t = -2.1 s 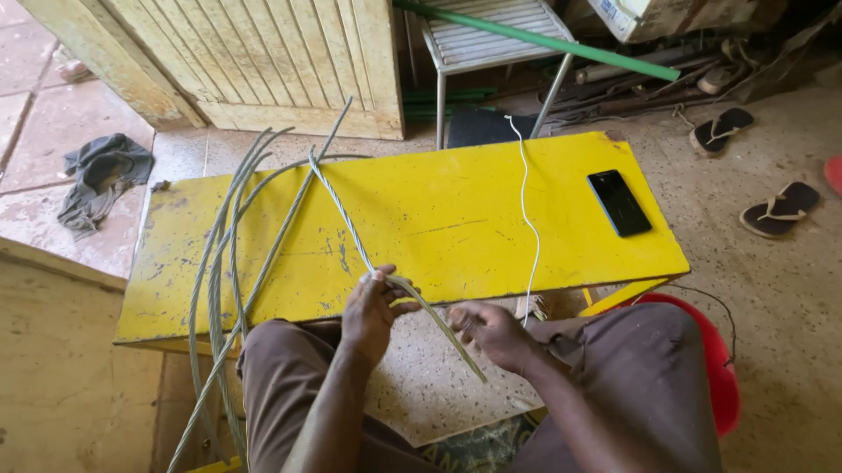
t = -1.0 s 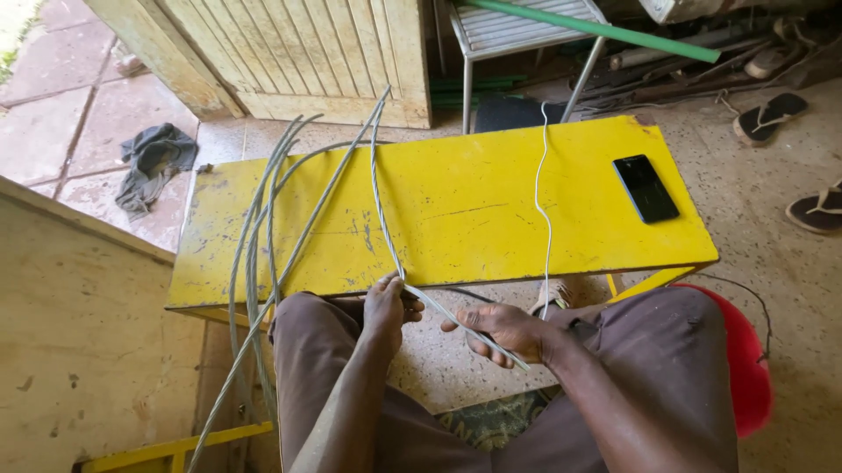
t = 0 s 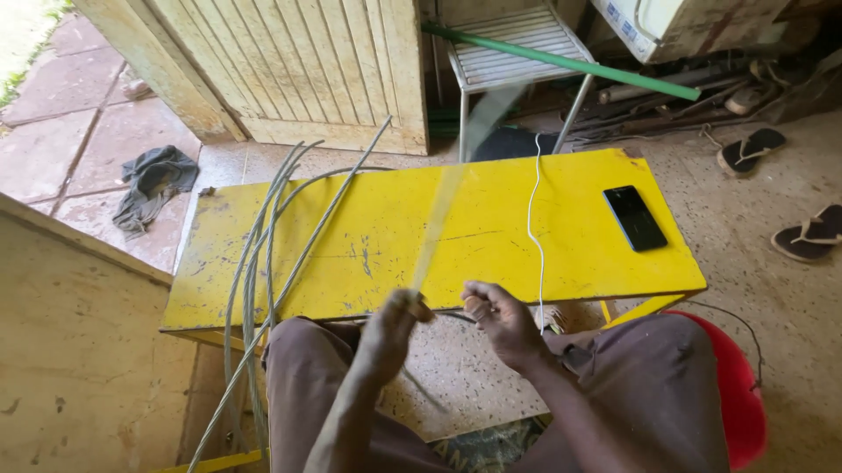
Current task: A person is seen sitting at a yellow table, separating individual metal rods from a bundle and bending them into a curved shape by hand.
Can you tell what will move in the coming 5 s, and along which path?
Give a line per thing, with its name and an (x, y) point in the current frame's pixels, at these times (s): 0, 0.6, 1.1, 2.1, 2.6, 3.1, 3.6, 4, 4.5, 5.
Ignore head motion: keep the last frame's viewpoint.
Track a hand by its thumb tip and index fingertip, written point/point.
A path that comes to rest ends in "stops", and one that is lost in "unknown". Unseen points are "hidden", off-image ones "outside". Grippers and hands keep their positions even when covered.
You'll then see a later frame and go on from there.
twisted metal wire bundle: (418, 282) (473, 312) (438, 355) (420, 354) (431, 333) (439, 331) (426, 324) (405, 342) (400, 361) (369, 360)
left hand: (410, 308)/(421, 312) (433, 311)/(441, 313) (426, 296)/(432, 294) (357, 281)/(368, 285) (364, 285)/(374, 286) (391, 288)/(397, 281) (319, 280)/(327, 279) (326, 285)/(338, 281) (333, 272)/(346, 279) (302, 260)/(318, 275)
right hand: (469, 301)/(463, 286) (455, 313)/(450, 331) (429, 378)/(437, 386) (422, 372)/(419, 374) (432, 347)/(421, 344) (434, 336)/(423, 340) (433, 340)/(448, 345) (427, 366)/(432, 380) (418, 373)/(427, 406) (404, 409)/(416, 415)

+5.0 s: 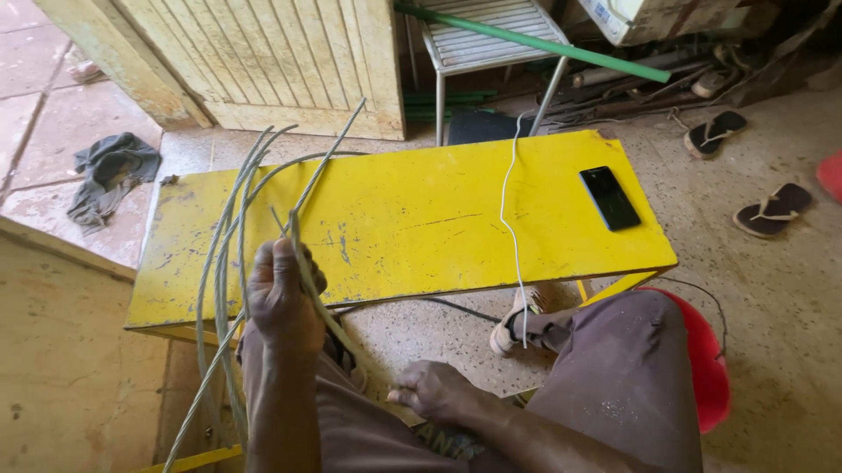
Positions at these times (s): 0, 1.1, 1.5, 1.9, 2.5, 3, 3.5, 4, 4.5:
twisted metal wire bundle: (353, 348) (317, 318) (304, 287) (313, 262) (255, 279) (218, 298) (288, 258) (286, 263) (317, 272)
wavy single wire strand: hidden hidden (170, 251) (153, 242) (92, 259) (115, 226) (179, 219) (230, 213) (408, 246)
left hand: (277, 247)/(295, 262) (195, 260)/(221, 261) (135, 249)/(165, 247) (196, 241)/(206, 238) (105, 230)/(100, 247) (84, 240)/(142, 224) (243, 245)/(310, 230) (340, 255)/(356, 238) (319, 261)/(324, 229)
right hand: (390, 396)/(402, 401) (378, 352)/(383, 362) (386, 334)/(387, 348) (416, 295)/(405, 294) (377, 378)/(378, 383) (392, 347)/(407, 369) (388, 350)/(402, 378) (404, 314)/(394, 345) (431, 287)/(420, 304)

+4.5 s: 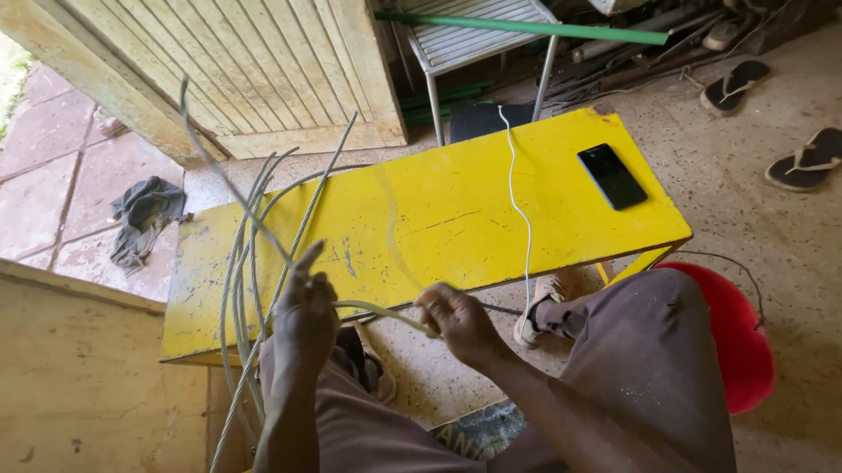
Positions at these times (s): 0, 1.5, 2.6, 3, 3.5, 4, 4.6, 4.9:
twisted metal wire bundle: (316, 292) (434, 284) (401, 327) (410, 327) (404, 338) (400, 335) (397, 349) (398, 351)
wavy single wire strand: (399, 256) (462, 230) stops
left hand: (315, 282)/(317, 250) (423, 352)/(425, 345) (332, 264)/(341, 253) (297, 268)/(307, 260) (282, 275)/(300, 273) (309, 310)/(321, 316) (367, 304)/(365, 280) (366, 310)/(361, 296)
right hand: (429, 294)/(422, 311) (429, 290)/(418, 286) (411, 364)/(411, 354) (419, 353)/(425, 335) (413, 369)/(424, 359) (413, 365)/(405, 361) (428, 368)/(408, 366) (425, 375)/(409, 379)

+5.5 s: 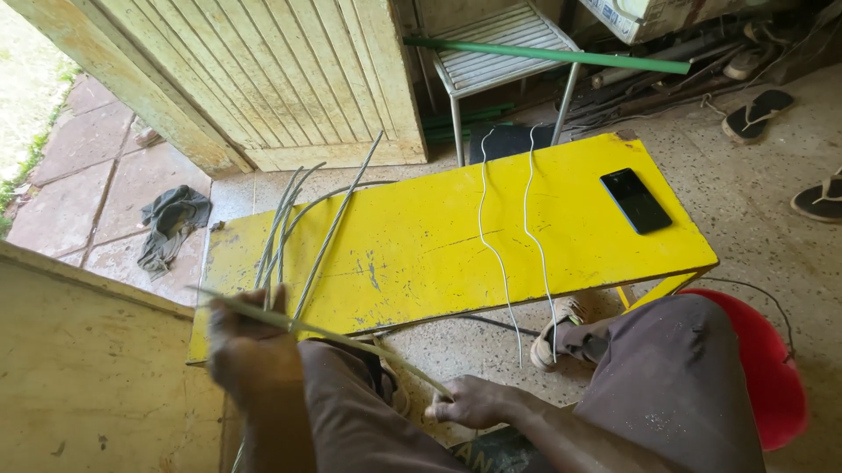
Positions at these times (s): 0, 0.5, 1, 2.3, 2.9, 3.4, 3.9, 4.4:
twisted metal wire bundle: (368, 348) (311, 345) (252, 332) (275, 376) (219, 332) (320, 336) (313, 299) (306, 299)
wavy single wire strand: hidden hidden (190, 319) (111, 345) (169, 354) (218, 336) (263, 319) (237, 320)
left hand: (216, 309)/(240, 297) (91, 386)/(150, 361) (222, 313)/(258, 325) (127, 354)/(145, 338) (160, 324)/(172, 331) (304, 310)/(310, 303) (330, 309)/(330, 296) (285, 294)/(276, 273)
right hand: (426, 409)/(445, 416) (430, 366)/(439, 362) (421, 352)/(423, 358) (428, 383)/(452, 374) (430, 341)/(439, 368) (414, 374)/(411, 392) (407, 354)/(420, 377) (420, 348)/(427, 375)

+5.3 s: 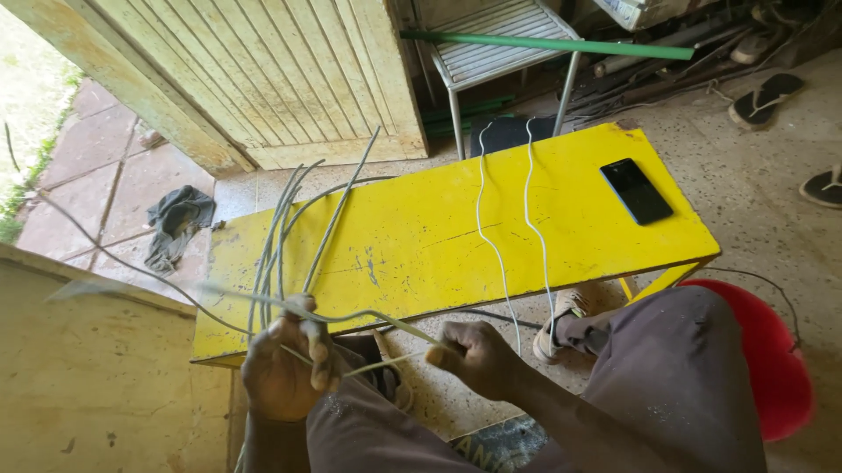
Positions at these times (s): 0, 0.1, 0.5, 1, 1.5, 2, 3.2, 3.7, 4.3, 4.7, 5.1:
twisted metal wire bundle: (322, 318) (238, 311) (148, 297) (223, 324) (254, 311) (300, 273) (401, 356) (397, 362) (418, 330) (436, 312) (432, 315)
wavy single wire strand: (250, 334) (344, 369) (403, 325) (500, 208) (507, 229) (496, 233) stops
left hand: (281, 324)/(309, 312) (262, 318)/(292, 306) (93, 342)/(159, 279) (177, 330)/(245, 313) (271, 306)/(322, 321) (406, 345)/(423, 361) (335, 276)/(344, 268) (337, 290)/(344, 279) (339, 298)/(336, 282) (321, 295)/(317, 291) (305, 300)/(302, 293)
right hand: (428, 351)/(444, 368) (440, 329)/(435, 370) (455, 318)/(457, 351) (527, 265)/(517, 265) (520, 286)/(521, 278) (481, 284)/(476, 274) (410, 373)/(417, 384) (408, 379)/(413, 390) (423, 346)/(435, 348) (436, 322)/(446, 315) (433, 325)/(442, 316)

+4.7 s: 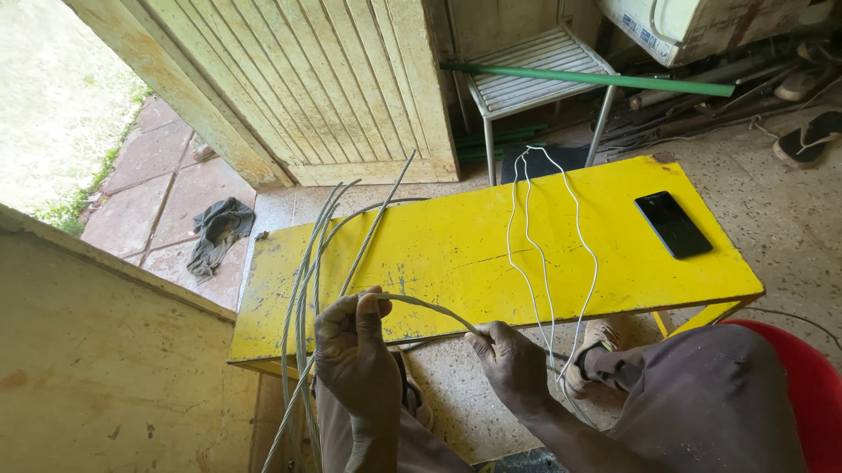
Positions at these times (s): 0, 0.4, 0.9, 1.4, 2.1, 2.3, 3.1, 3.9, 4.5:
twisted metal wire bundle: (471, 328) (468, 331) (456, 346) (435, 380) (425, 386) (425, 384) (426, 394) stops
left hand: (369, 303)/(365, 298) (354, 306)/(351, 299) (415, 331)/(405, 319) (406, 341)/(409, 356) (360, 315)/(382, 325) (357, 318)/(378, 315) (393, 330)/(399, 325) (406, 337)/(403, 341) (381, 324)/(389, 325)
right hand: (469, 340)/(479, 334) (465, 343)/(474, 335) (455, 357)/(457, 355) (440, 387)/(436, 393) (431, 401)/(464, 407) (431, 398)/(461, 405) (429, 408)/(459, 418) (426, 402)/(466, 405) (429, 415)/(445, 426)

